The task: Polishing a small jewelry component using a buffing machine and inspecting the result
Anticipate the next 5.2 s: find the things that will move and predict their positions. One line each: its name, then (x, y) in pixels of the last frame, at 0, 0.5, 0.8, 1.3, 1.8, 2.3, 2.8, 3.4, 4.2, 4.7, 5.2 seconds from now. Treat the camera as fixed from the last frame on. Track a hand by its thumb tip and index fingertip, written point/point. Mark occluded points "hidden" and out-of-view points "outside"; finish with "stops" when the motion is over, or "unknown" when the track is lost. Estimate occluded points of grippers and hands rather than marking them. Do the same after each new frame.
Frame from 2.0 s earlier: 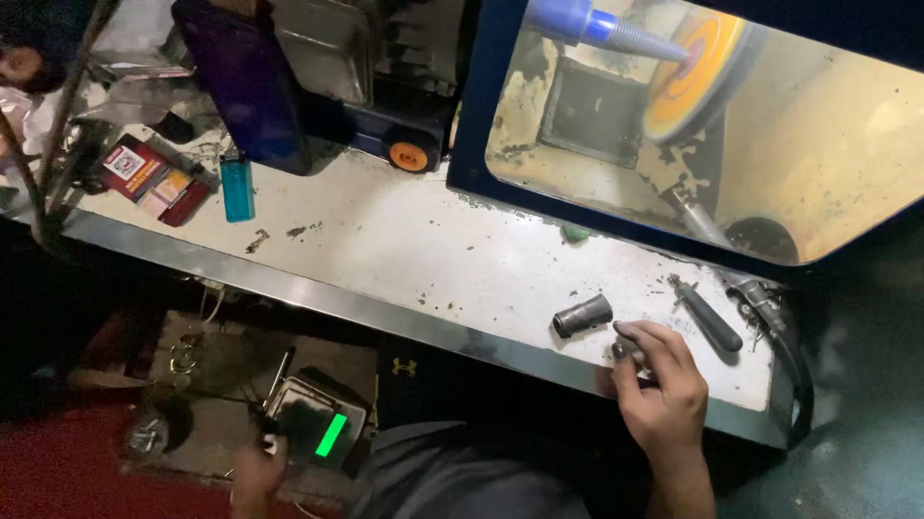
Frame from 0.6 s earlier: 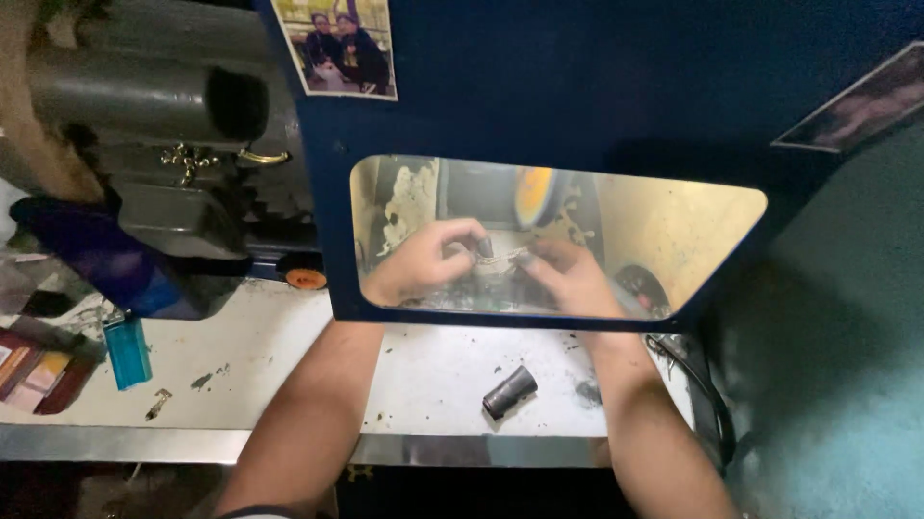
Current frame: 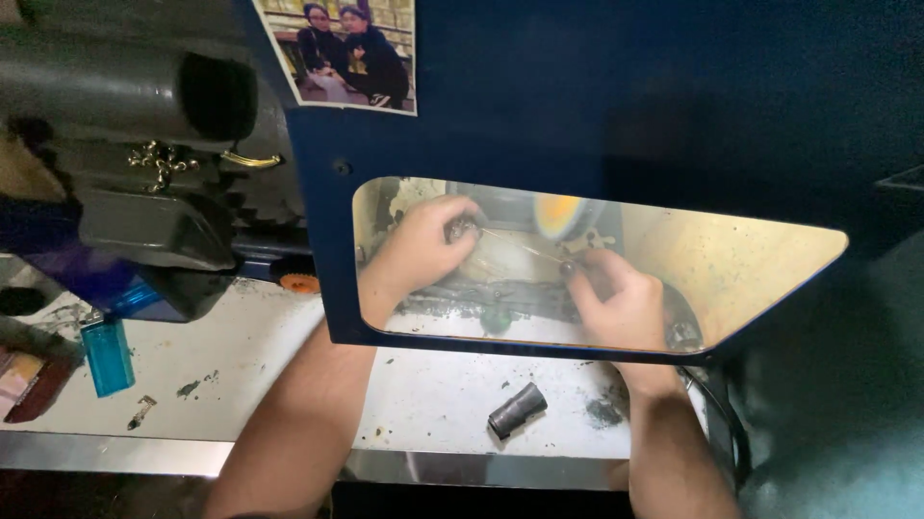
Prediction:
dark cylindrical tube: (517, 411) (517, 411) (521, 405) (577, 280) (573, 298) (573, 303) (525, 285) (568, 304) (572, 283) (545, 269) (542, 265)
thin jewelry chain: (517, 244) (484, 226) (508, 231) (503, 229) (507, 233) (501, 225) (502, 231) (500, 232) (518, 240) (507, 235) (521, 258)
left hand: (476, 233)/(484, 214) (483, 233)/(489, 213) (499, 232)/(495, 230) (487, 237)/(501, 204) (500, 237)/(504, 210) (492, 233)/(506, 221) (495, 234)/(503, 207) (489, 245)/(504, 219) (507, 259)/(520, 227) (512, 244)/(512, 209) (513, 244)/(521, 227)
right hand: (574, 274)/(578, 256) (547, 296)/(561, 259) (527, 417)/(507, 384) (554, 299)/(574, 251) (551, 319)/(574, 277) (557, 324)/(570, 310) (496, 335)/(520, 307) (541, 348)/(577, 341) (556, 328)/(594, 326) (496, 290)/(538, 279) (514, 282)/(512, 282)

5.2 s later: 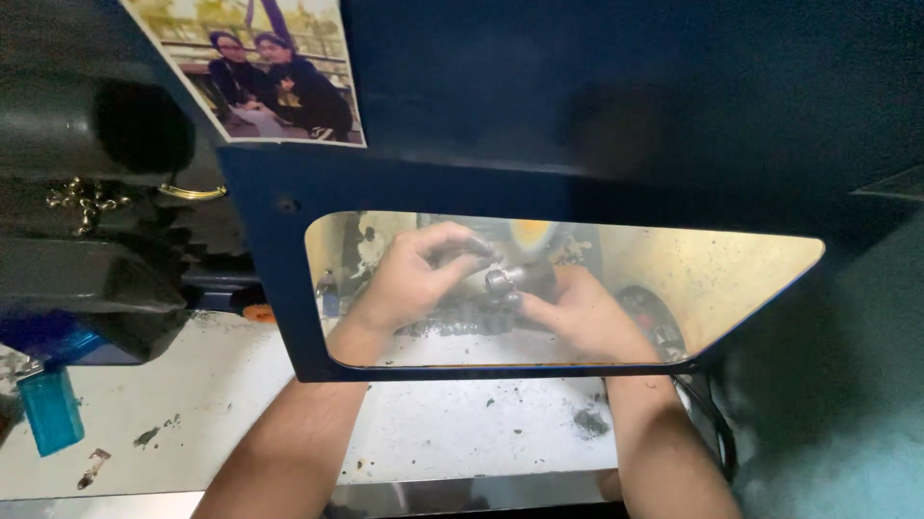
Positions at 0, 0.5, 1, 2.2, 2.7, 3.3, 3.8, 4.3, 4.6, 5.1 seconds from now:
dark cylindrical tube: (521, 278) (518, 275) (521, 278) (544, 256) (550, 258) (522, 285) (522, 284) (540, 267) (547, 265) (547, 286)
thin jewelry chain: (500, 274) (502, 269) (508, 276) (513, 249) (514, 250) (494, 271) (503, 273) (513, 256) (513, 251) (520, 279)
left hand: (490, 260)/(497, 242) (485, 261)/(493, 247) (495, 277)/(517, 259) (502, 242)/(515, 236) (505, 248)/(516, 244) (491, 260)/(498, 249) (501, 264)/(497, 235) (509, 245)/(496, 232) (506, 242)/(485, 234) (517, 270)/(484, 257)
right hand: (494, 299)/(492, 298) (499, 284)/(499, 291) (504, 289)/(501, 281) (520, 252)/(517, 270) (529, 264)/(527, 283) (504, 288)/(507, 301) (501, 288)/(497, 304) (514, 261)/(510, 277) (520, 263)/(519, 282) (523, 293)/(528, 284)

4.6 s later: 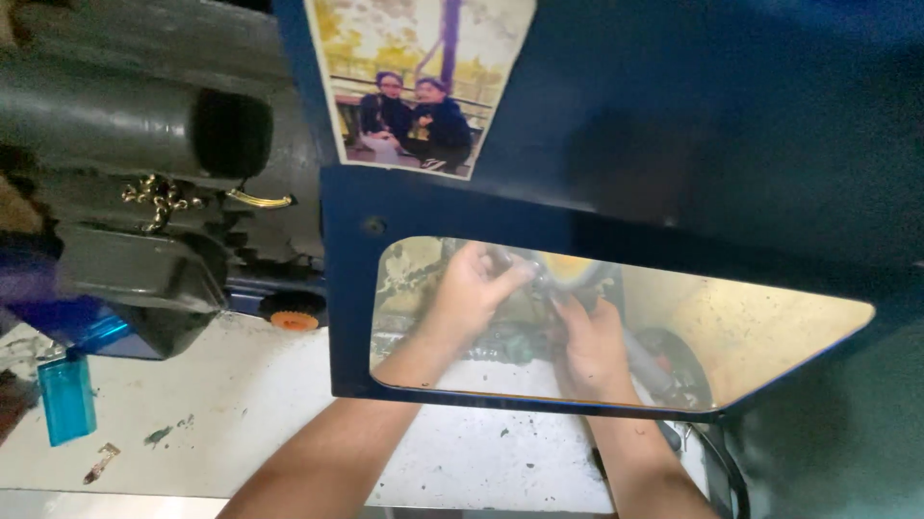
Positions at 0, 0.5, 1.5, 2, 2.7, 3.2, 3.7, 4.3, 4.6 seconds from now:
dark cylindrical tube: (572, 297) (574, 318) (574, 328) (580, 310) (597, 293) (598, 295) (599, 294) (581, 340) (566, 334)
thin jewelry chain: (540, 280) (550, 308) (549, 319) (559, 305) (553, 287) (555, 290) (557, 285) (548, 326) (531, 318)
left hand: (535, 270)/(514, 260) (550, 300)/(518, 284) (542, 304)/(532, 280) (542, 296)/(560, 288) (548, 289)/(552, 279) (553, 291)/(552, 279) (550, 287)/(552, 274) (546, 338)/(562, 313) (530, 310)/(541, 297)
right hand: (545, 292)/(542, 311) (549, 323)/(554, 314) (542, 344)/(546, 324) (556, 316)/(554, 310) (559, 287)/(561, 281) (561, 291)/(562, 285) (565, 283)/(568, 280) (552, 347)/(570, 341) (546, 344)/(543, 335)

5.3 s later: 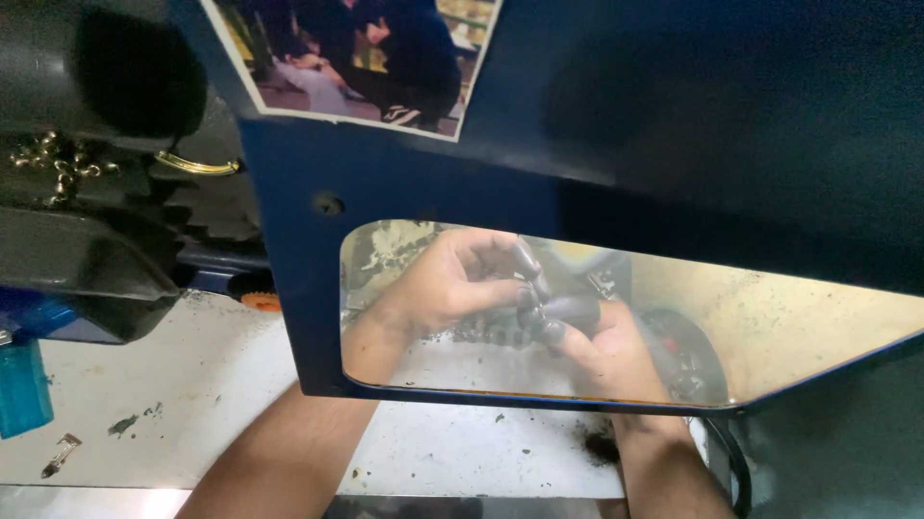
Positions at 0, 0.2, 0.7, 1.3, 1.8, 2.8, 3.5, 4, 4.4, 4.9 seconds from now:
dark cylindrical tube: (563, 314) (565, 312) (567, 305) (570, 291) (570, 274) (596, 330) (595, 329) (595, 320) (605, 291) (619, 273)
thin jewelry chain: (536, 301) (537, 300) (541, 300) (548, 284) (538, 250) (566, 325) (564, 326) (563, 315) (583, 294) hidden
left hand: (535, 299)/(539, 264) (537, 298)/(543, 263) (532, 294)/(538, 260) (549, 276)/(542, 251) (538, 256)/(508, 251) (553, 316)/(526, 282) (550, 318)/(535, 289) (526, 289)/(516, 240) (522, 367)/(538, 323) (504, 358)/(523, 332)
right hand: (534, 318)/(526, 321) (533, 316)/(526, 322) (543, 311)/(534, 315) (561, 292)/(563, 313) (557, 273)/(580, 304) (567, 344)/(573, 319) (566, 348)/(565, 326) (571, 334)/(573, 320) (582, 303)/(579, 308) (606, 275)/(604, 287)

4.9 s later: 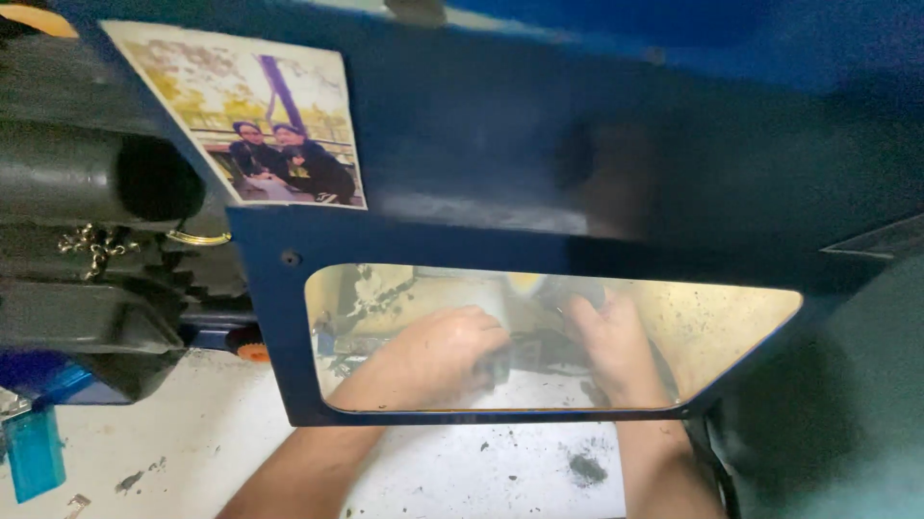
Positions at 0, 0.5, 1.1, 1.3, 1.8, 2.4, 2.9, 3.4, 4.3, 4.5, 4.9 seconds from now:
dark cylindrical tube: (572, 294) (563, 297) (557, 300) (557, 301) (551, 310) (539, 305) (533, 304) (535, 293) (537, 307) (538, 302) (544, 320)
thin jewelry chain: hidden hidden hidden hidden (528, 307) (506, 289) (504, 289) (501, 282) (512, 299) (507, 292) (513, 313)
green polishing compound lump: (495, 362) (495, 294) (504, 295) (502, 296) (502, 378) stops
left hand: (482, 384)/(497, 357) (509, 317)/(480, 272) (518, 316)/(490, 293) (517, 317)/(489, 294) (502, 351)/(491, 323) (502, 292)/(497, 274) (500, 284)/(497, 280) (498, 279)/(495, 269) (501, 294)/(504, 283) (496, 287)/(496, 273) (497, 303)/(504, 293)
right hand: (562, 298)/(560, 308) (551, 306)/(542, 303) (539, 302)/(533, 300) (536, 302)/(527, 302) (531, 313)/(538, 336) (519, 304)/(548, 331) (520, 300)/(550, 330) (519, 302)/(549, 330) (514, 310)/(533, 348) (523, 308)/(540, 333) (517, 330)/(517, 322)

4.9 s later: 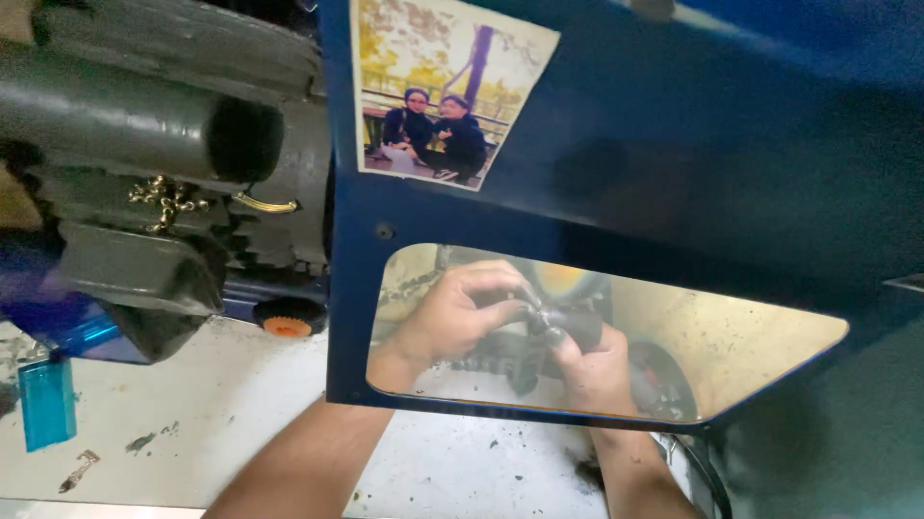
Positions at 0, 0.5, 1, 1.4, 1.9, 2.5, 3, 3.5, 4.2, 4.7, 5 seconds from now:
dark cylindrical tube: (567, 326) (565, 326) (564, 322) (564, 321) (561, 306) (564, 305) (567, 307) (579, 338) (571, 333) (575, 307) (575, 303)
thin jewelry chain: (541, 316) (537, 317) (534, 312) (542, 314) (532, 292) (531, 287) (538, 292) (552, 323) (548, 319) (538, 295) (535, 287)
left hand: (531, 304)/(540, 294) (528, 305)/(539, 297) (527, 303)/(532, 296) (525, 293)/(534, 294) (528, 284)/(535, 273) (520, 278)/(529, 269) (527, 283)/(532, 274) (537, 303)/(548, 297) (531, 295)/(552, 293) (526, 287)/(541, 284) (522, 281)/(536, 281)
right hand: (540, 333)/(540, 325) (538, 336)/(535, 328) (534, 332)/(537, 322) (527, 328)/(522, 344) (547, 304)/(565, 333) (541, 301)/(563, 336) (548, 297)/(560, 335) (552, 338)/(553, 327) (550, 332)/(546, 330) (552, 303)/(551, 329) (547, 298)/(544, 321)

